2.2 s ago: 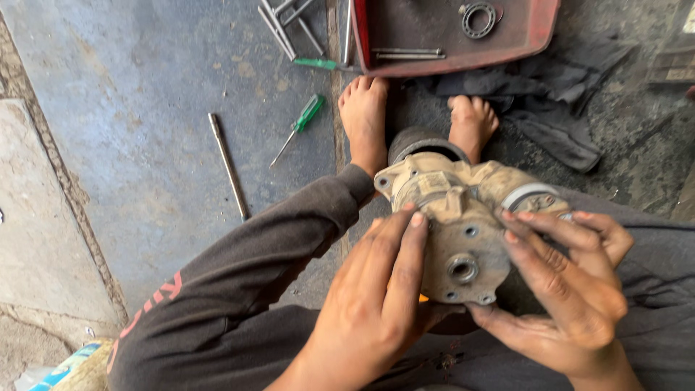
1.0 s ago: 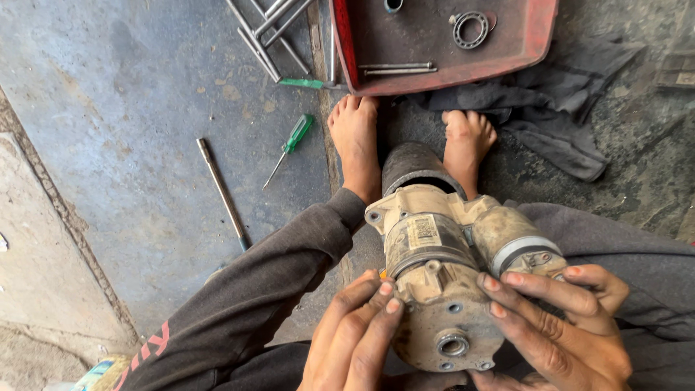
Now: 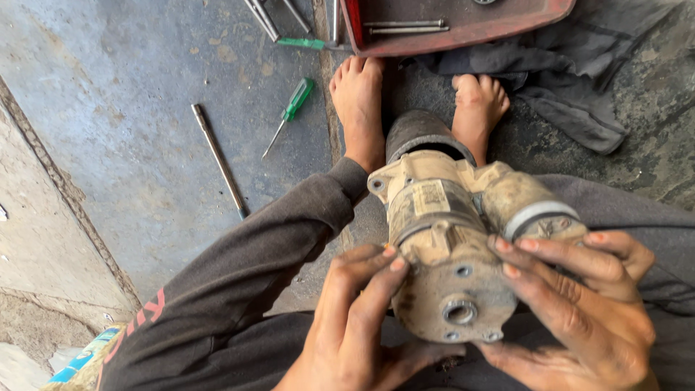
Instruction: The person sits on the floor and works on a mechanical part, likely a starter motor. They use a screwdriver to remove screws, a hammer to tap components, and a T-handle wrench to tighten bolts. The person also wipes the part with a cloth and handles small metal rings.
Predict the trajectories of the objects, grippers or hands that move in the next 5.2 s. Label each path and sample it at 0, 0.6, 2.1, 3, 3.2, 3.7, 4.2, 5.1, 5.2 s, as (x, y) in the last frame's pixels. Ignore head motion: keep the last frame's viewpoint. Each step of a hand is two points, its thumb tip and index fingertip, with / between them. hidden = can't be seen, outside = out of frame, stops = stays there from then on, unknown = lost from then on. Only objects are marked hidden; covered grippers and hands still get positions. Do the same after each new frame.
starter motor: (453, 245) (454, 239) (448, 241) (461, 242) (463, 241) (463, 233) (477, 218) (453, 236) (448, 233)
green-handled screwdriver: (290, 114) (290, 114) (290, 114) (290, 114) (290, 114) (290, 114) (290, 114) (302, 94) (306, 97)
left hand: (449, 349)/(396, 260) (426, 317)/(392, 227) (441, 316)/(409, 205) (449, 289)/(454, 199) (454, 291)/(464, 203) (454, 289)/(455, 191) (472, 293)/(450, 173) (285, 111)/(282, 106) (287, 101)/(290, 103)
right hand: (477, 334)/(513, 265) (460, 310)/(497, 250) (532, 285)/(556, 235) (477, 256)/(510, 203) (480, 263)/(511, 209) (477, 239)/(507, 195) (501, 203)/(521, 169) (488, 264)/(511, 213) (479, 257)/(500, 209)

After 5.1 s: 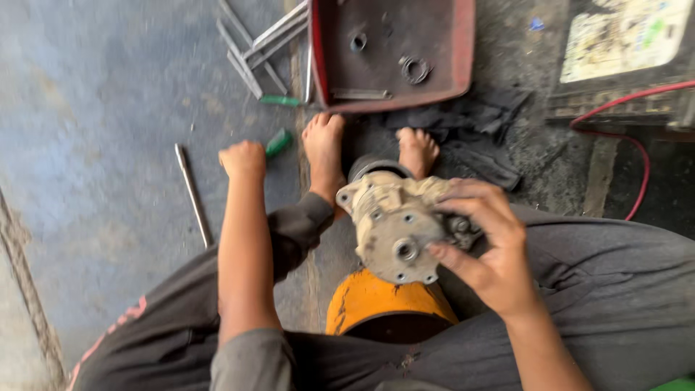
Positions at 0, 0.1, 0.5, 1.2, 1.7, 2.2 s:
starter motor: (404, 226) (400, 224) (386, 213) (392, 193) (403, 215) (403, 215)
green-handled screwdriver: (271, 148) (275, 150) (257, 113) (302, 69) (482, 268) (528, 282)
left hand: (256, 160)/(253, 157) (258, 153)/(260, 155) (250, 125)/(244, 124) (287, 93)/(292, 97) (405, 313)/(411, 279) (319, 271)/(298, 243)
right hand: (430, 246)/(442, 209) (424, 242)/(434, 207) (406, 220)/(423, 176) (463, 188)/(467, 166) (466, 272)/(456, 260) (512, 276)/(520, 271)

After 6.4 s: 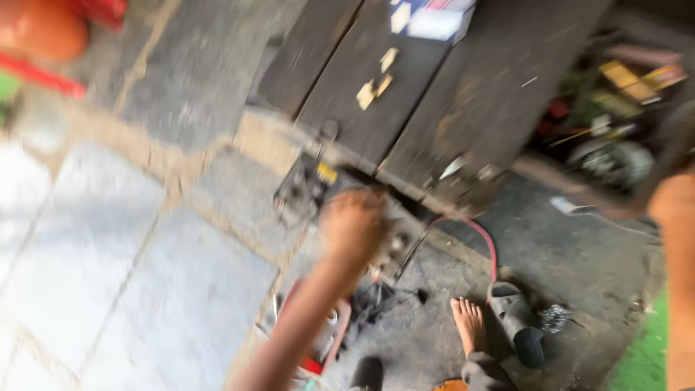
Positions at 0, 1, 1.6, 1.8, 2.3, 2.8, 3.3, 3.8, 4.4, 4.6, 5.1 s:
long heavy steel bolt: hidden (615, 126) (631, 124) (573, 121) (451, 240) (374, 306) (297, 372) (345, 339) (341, 348) (352, 372) (385, 353)
wooden tool drawer: (608, 119) (600, 156) (575, 143) hidden hidden hidden hidden hidden hidden hidden hidden
left hand: (380, 225)/(372, 201) (476, 213)/(464, 170) (490, 218)/(479, 172) (497, 218)/(483, 172) (363, 195)/(339, 166) outside outside outside outside stops
right hand: (638, 171)/(665, 160) (596, 157)/(598, 167) (601, 142)/(602, 151) (568, 127)/(567, 127) (422, 234)/(424, 246) (319, 313)/(336, 315) (317, 383)/(325, 361) (341, 337)/(366, 328) (343, 339)/(361, 332) (343, 356)/(350, 341) (372, 338)/(375, 325)

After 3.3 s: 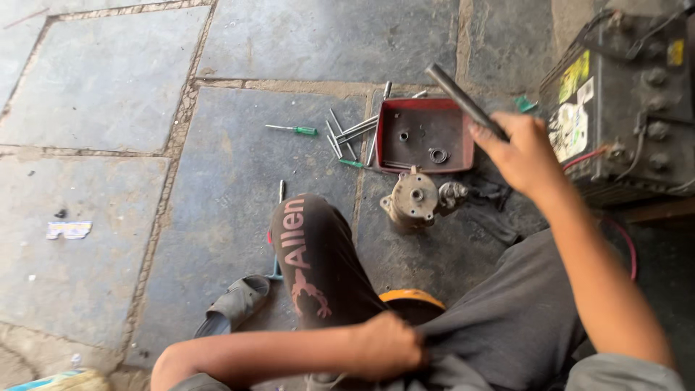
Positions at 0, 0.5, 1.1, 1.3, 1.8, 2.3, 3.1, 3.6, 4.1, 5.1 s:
long heavy steel bolt: (472, 106) (479, 167) (448, 173) (436, 193) (470, 224) (459, 215) (473, 192) (455, 211) (464, 220) (491, 196)
left hand: (412, 356)/(415, 347) (377, 206)/(372, 204) (369, 198)/(364, 184) (367, 198)/(363, 184) (366, 194)/(365, 181) (372, 203)/(374, 188) (421, 247)/(401, 173) (403, 238)/(402, 180) (407, 237)/(407, 182) (405, 238)/(407, 177)
right hand: (474, 133)/(487, 138) (489, 159)/(503, 186) (469, 169)/(480, 187) (464, 171)/(475, 176) (492, 199)/(501, 199) (492, 191)/(500, 196) (487, 190)/(485, 200) (478, 195)/(483, 203) (494, 204)/(504, 211) (500, 189)/(513, 206)

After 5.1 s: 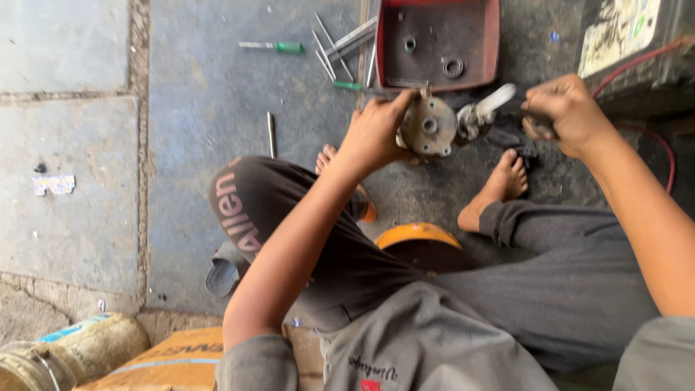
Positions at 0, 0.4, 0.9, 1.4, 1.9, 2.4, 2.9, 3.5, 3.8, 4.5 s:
long heavy steel bolt: (516, 106) (503, 99) (483, 131) (500, 249) (444, 144) (427, 108) (435, 99) (420, 75) (409, 68) (351, 129)
left hand: (413, 164)/(415, 91) (414, 163)/(415, 90) (406, 172)/(411, 92) (486, 286)/(500, 241) (481, 166)/(451, 156) (481, 94)/(461, 89) (488, 90)/(447, 115) (464, 58)/(431, 83) (445, 56)/(427, 85) (371, 89)/(354, 91)
right hand: (528, 97)/(542, 117) (524, 98)/(536, 116) (525, 100)/(541, 106) (506, 227)/(543, 241) (476, 187)/(482, 120) (583, 95)/(591, 87) (588, 68)/(597, 77) (576, 72)/(596, 67) (570, 80)/(583, 67) (464, 103)/(472, 96)

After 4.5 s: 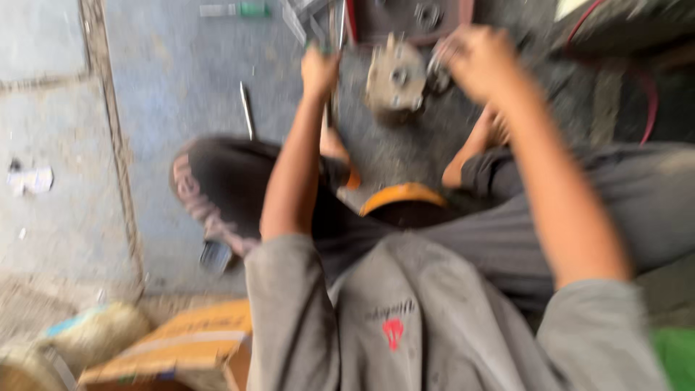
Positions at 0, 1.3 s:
left hand: (345, 46)/(328, 50) (343, 54)/(366, 53)
right hand: (441, 49)/(449, 41) (444, 29)/(450, 57)

